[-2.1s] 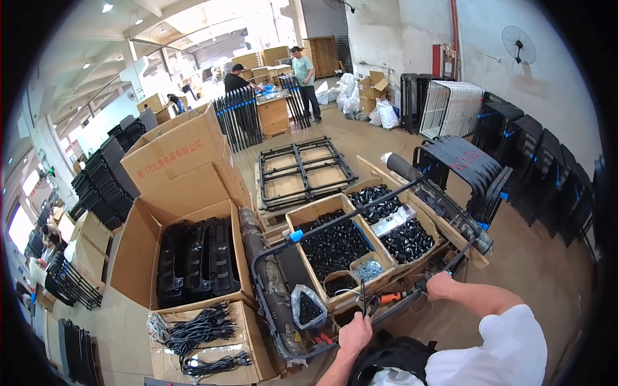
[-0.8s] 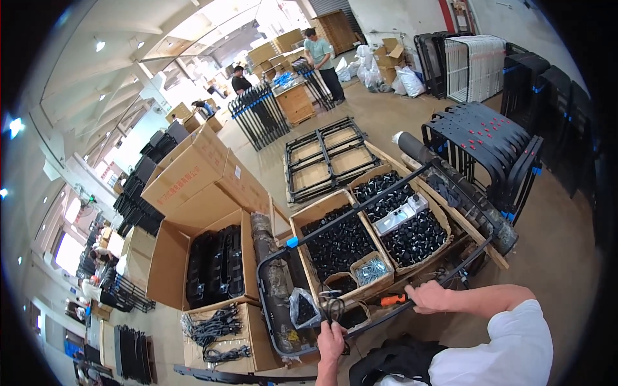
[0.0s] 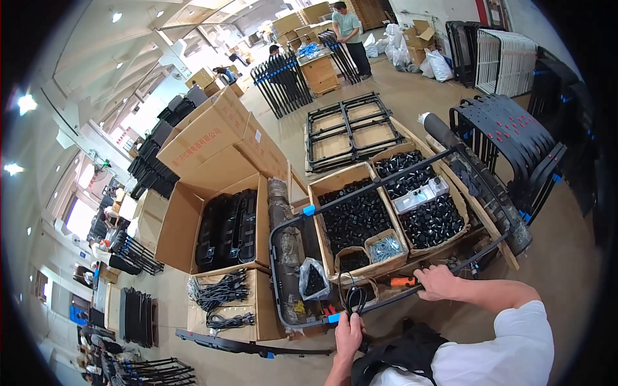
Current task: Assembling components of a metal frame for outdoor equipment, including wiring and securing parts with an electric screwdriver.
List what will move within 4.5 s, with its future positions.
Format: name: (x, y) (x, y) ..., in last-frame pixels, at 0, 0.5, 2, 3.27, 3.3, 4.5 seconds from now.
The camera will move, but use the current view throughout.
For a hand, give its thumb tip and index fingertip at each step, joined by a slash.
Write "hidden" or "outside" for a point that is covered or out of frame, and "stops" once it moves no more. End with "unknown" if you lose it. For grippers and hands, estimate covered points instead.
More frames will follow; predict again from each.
black tubular metal frame with blue tape: (391, 241) (390, 240) (388, 244) (374, 248) stops
black power cord: (353, 297) (347, 298) (348, 296) (326, 321) (324, 321) (286, 354)
left hand: (354, 314)/(356, 319) (346, 313)/(347, 315) (347, 311)/(349, 311) (332, 346)/(336, 350) (332, 350)/(336, 353) (277, 345)/(280, 348)
right hand: (418, 290)/(424, 278) (420, 284)/(428, 275) (416, 286)/(425, 281) (308, 224)/(304, 233) (301, 235)/(297, 244) (294, 360)/(288, 355)

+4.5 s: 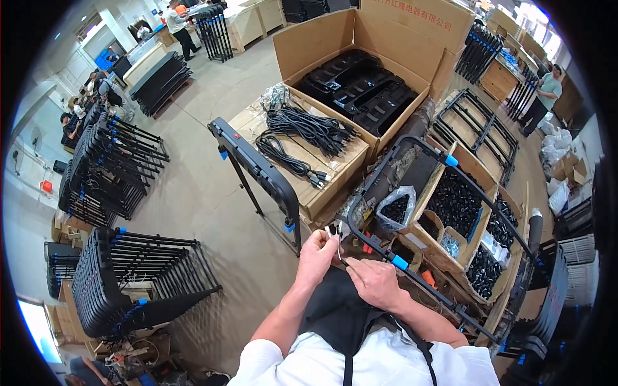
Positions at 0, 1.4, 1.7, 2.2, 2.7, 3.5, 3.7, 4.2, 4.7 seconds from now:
black power cord: (341, 256) (353, 269) (353, 270) (349, 268) (351, 267) (351, 263) (352, 264) (352, 267) (349, 259)
left hand: (337, 236)/(334, 241) (353, 252)/(358, 254) (356, 252)/(361, 256) (356, 250)/(360, 252) (356, 251)/(360, 256) (352, 250)/(354, 257) (352, 250)/(355, 256) (353, 251)/(356, 255) (341, 249)/(339, 247)
right hand: (350, 272)/(348, 261) (354, 277)/(347, 281) (351, 277)/(344, 280) (349, 273)/(341, 277) (348, 273)/(344, 279) (343, 271)/(338, 276) (342, 272)/(336, 277) (343, 275)/(339, 282) (353, 263)/(345, 265)

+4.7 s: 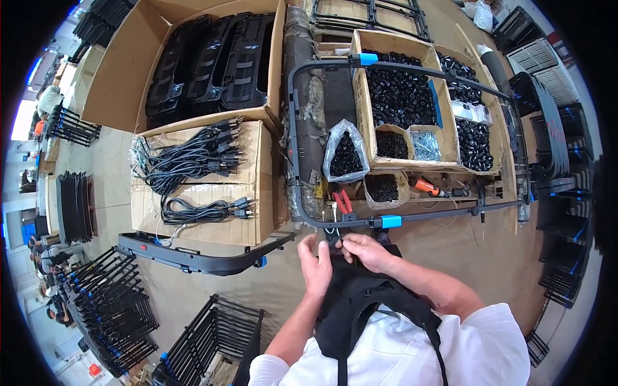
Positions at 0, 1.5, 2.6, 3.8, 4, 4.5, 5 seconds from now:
black power cord: (337, 241) (335, 207) (323, 203) (335, 206) (334, 207) (334, 199) (338, 202)
small black cord clip: hidden hidden hidden hidden hidden (369, 169) (358, 236)
left hand: (322, 242)/(319, 238) (331, 240)/(334, 233) (334, 227)/(338, 229) (337, 226)/(343, 227) (337, 226)/(343, 228) (336, 225)/(341, 227) (334, 225)/(335, 227)
right hand: (344, 243)/(338, 249) (336, 144)/(331, 148) (306, 165)/(308, 173) (346, 162)/(347, 156) (349, 154)/(349, 151) (371, 172)/(367, 166) (363, 235)/(358, 235)

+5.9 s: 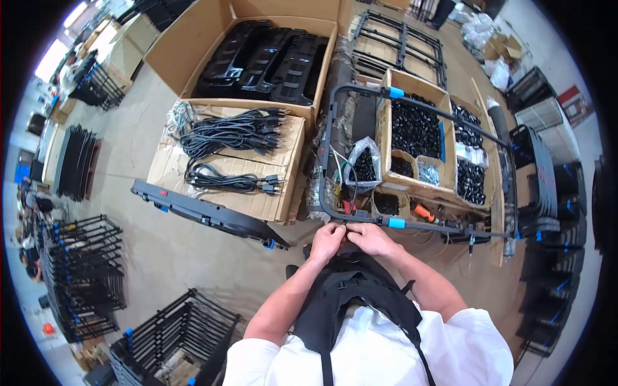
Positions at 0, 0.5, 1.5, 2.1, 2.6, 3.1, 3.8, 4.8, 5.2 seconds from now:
black power cord: (351, 205) (344, 195) (345, 194) (350, 200) (349, 216) (342, 216) (341, 201) (337, 201) (346, 198)
small black cord clip: (346, 228) (333, 226) (335, 227) (337, 230) (340, 241) (337, 243) (339, 229) (333, 225) hidden
red-handled pliers: (350, 207) (350, 207) (350, 207) (350, 207) (350, 207) (354, 226) (360, 243) (354, 253) (352, 251)
left hand: (344, 227)/(344, 234) (339, 234)/(339, 229) (336, 233)/(339, 231) (337, 237)/(338, 236) (337, 243)/(339, 245) (338, 245)/(341, 247) (338, 230)/(341, 232) (333, 228)/(336, 230) (340, 209)/(337, 208)
right hand: (351, 232)/(348, 230) (348, 229)/(339, 225) (343, 230)/(337, 227) (343, 232)/(342, 229) (354, 233)/(361, 214) (351, 233)/(353, 238) (363, 257)/(364, 234) (348, 271)/(359, 236) (345, 266)/(355, 236)

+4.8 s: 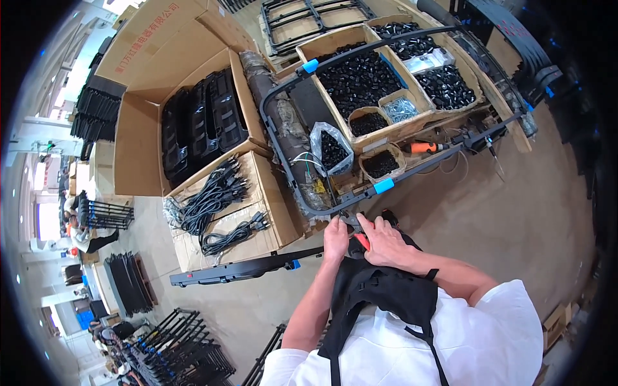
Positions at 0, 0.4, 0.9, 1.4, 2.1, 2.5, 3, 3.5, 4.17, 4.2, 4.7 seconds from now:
black power cord: (331, 193) (328, 193) (332, 184) (331, 184) (339, 208) (333, 209) (345, 195) stops
red-handled pliers: (359, 236) (354, 238) (350, 238) (350, 235) (382, 221) (348, 197) (353, 195) stops
black vented plastic cover: hidden hidden hidden hidden hidden hidden (170, 131) (162, 135) (194, 151) (205, 144) (302, 145)
left hand: (341, 218)/(347, 218) (330, 202)/(330, 203) (339, 187)/(331, 193) (335, 185)/(329, 193) (331, 187)/(325, 196) (334, 192)/(328, 197) (224, 168)/(218, 164) (183, 153)/(177, 150) (132, 93)/(130, 84) (139, 95)/(132, 87) (306, 193)/(292, 190)
right hand: (372, 251)/(363, 215) (366, 249)/(356, 218) (356, 246)/(350, 218) (356, 248)/(353, 214) (382, 236)/(379, 225) (352, 203)/(353, 200) (359, 210)/(355, 206) (409, 219)/(409, 215) (288, 172)/(285, 148) (293, 167)/(291, 148) (313, 155)/(318, 152)

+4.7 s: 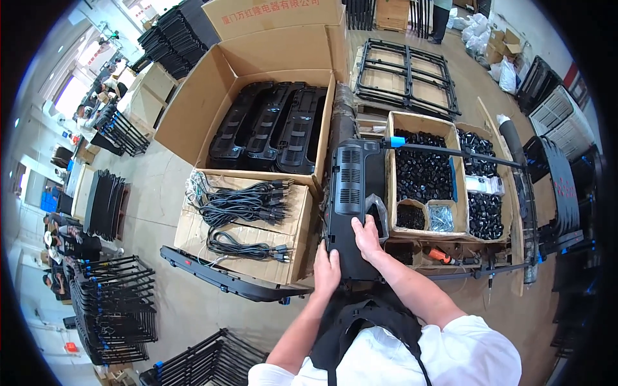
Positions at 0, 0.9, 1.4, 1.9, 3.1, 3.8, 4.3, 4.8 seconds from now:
orange electric screwdriver: (440, 256) (440, 256) (440, 256) (441, 259) (492, 264) (431, 236) (396, 221) (363, 190)
handful of small black screws: hidden hidden hidden hidden (420, 254) (373, 241) (358, 228) (362, 233)
left hand: (333, 249)/(321, 238) (398, 258)/(404, 255) (384, 265)/(390, 263) (399, 259)/(395, 261) (429, 241)/(434, 246) (364, 231)/(372, 234) (347, 219)/(355, 219) (355, 223)/(363, 221)
right hand: (355, 219)/(359, 217) (439, 294)/(432, 296) (422, 282)/(418, 285) (426, 252)/(423, 256) (468, 266)/(481, 245) (413, 245)/(414, 219) (381, 229)/(385, 204) (350, 201)/(352, 179)

